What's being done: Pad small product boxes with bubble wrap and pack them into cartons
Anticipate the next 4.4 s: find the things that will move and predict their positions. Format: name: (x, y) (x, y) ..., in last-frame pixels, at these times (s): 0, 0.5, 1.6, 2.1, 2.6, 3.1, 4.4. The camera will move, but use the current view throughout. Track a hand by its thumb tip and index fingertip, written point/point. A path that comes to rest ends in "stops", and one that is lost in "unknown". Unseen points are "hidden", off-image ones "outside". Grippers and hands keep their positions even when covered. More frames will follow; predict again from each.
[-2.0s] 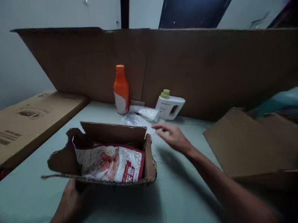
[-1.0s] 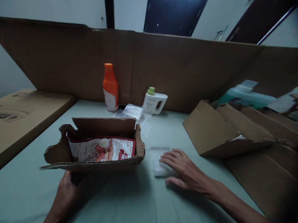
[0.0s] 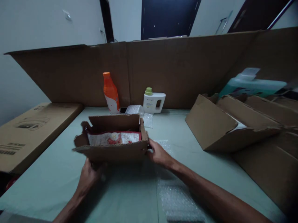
open cardboard box with snack bag: (114, 141) (138, 119) stops
long bubble wrap strip: (173, 186) (173, 186) (156, 161) (149, 169) (153, 168) (155, 188) (143, 171)
left hand: (104, 160)/(98, 155) (123, 135)/(115, 126) (118, 171)/(117, 168) (149, 192)/(145, 167) (116, 183)/(111, 165) (110, 162)/(111, 157) (135, 191)/(132, 169)
right hand: (141, 152)/(135, 139) (158, 127)/(156, 122) (190, 161)/(196, 155) (149, 172)/(142, 160) (186, 167)/(183, 157) (190, 206)/(181, 178) (159, 208)/(149, 200)

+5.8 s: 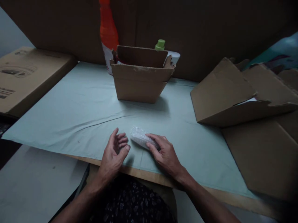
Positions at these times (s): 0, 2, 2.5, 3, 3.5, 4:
open cardboard box with snack bag: (141, 76) (141, 76) (150, 100) (144, 122) (279, 190) (268, 163)
long bubble wrap strip: (142, 139) (133, 127) (146, 99) (148, 130) (282, 183) hidden
left hand: (127, 143)/(119, 127) (99, 138)/(79, 117) (128, 116)/(120, 104) (125, 137)/(121, 126) (220, 160)/(208, 133) (213, 175)/(218, 151)
right hand: (146, 143)/(143, 136) (196, 112)/(190, 109) (164, 128)/(167, 125) (168, 152)/(171, 134) outside/(256, 221) (230, 204)/(240, 190)

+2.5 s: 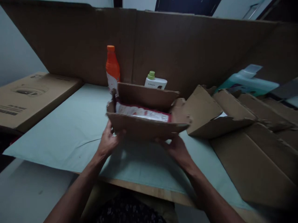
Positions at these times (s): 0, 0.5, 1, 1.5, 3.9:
open cardboard box with snack bag: (145, 116) (141, 136) (258, 194) (247, 171) (241, 165)
long bubble wrap strip: (142, 116) (144, 142) (257, 186) hidden (158, 149)
left hand: (128, 130)/(121, 120) (125, 149)/(121, 139) (207, 169)/(195, 145) (207, 186)/(207, 162) (167, 148)/(158, 142)
right hand: (158, 140)/(161, 138) (162, 162)/(164, 146) outside (226, 216)/(232, 200) (215, 114)/(225, 119)

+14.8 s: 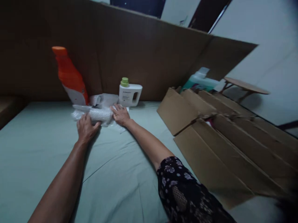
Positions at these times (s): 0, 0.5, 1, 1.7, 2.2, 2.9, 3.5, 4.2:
open cardboard box with snack bag: (214, 158) (214, 158) (242, 208) (159, 211) (148, 179) (141, 140) (139, 122) (134, 119)
bubble wrap strip: (99, 115) (93, 119) (93, 123) (93, 123) (93, 123) (93, 123) (93, 123) (89, 119)
left hand: (100, 122)/(90, 113) (99, 125)/(84, 111) (104, 196)/(92, 171) (116, 219)/(106, 173) (118, 204)/(101, 166) (118, 166)/(109, 147) (117, 144)/(113, 130) (89, 126)/(87, 121)
right hand: (113, 114)/(111, 107) (211, 158)/(220, 136) outside unknown

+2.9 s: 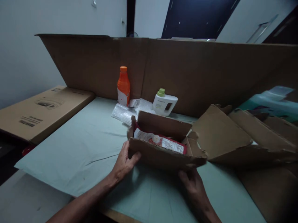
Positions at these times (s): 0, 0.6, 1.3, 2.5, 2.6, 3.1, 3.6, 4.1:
open cardboard box with snack bag: (163, 144) (166, 129) (162, 127) stops
bubble wrap strip: (127, 118) (127, 118) (127, 115) (147, 176) (149, 177) (148, 179) (157, 181) (149, 176)
left hand: (139, 152)/(136, 138) (142, 139)/(142, 128) (126, 119)/(126, 115) (118, 157)/(132, 158) (124, 166)/(129, 157) (132, 178)/(130, 159) (131, 182)/(137, 175) (104, 168)/(108, 163)
right hand: (178, 169)/(178, 160) (170, 150)/(173, 146) (170, 148)/(174, 143) (163, 170)/(167, 154) (167, 171)/(171, 156) (155, 196)/(155, 178) (182, 184)/(178, 180) (202, 197)/(202, 196)

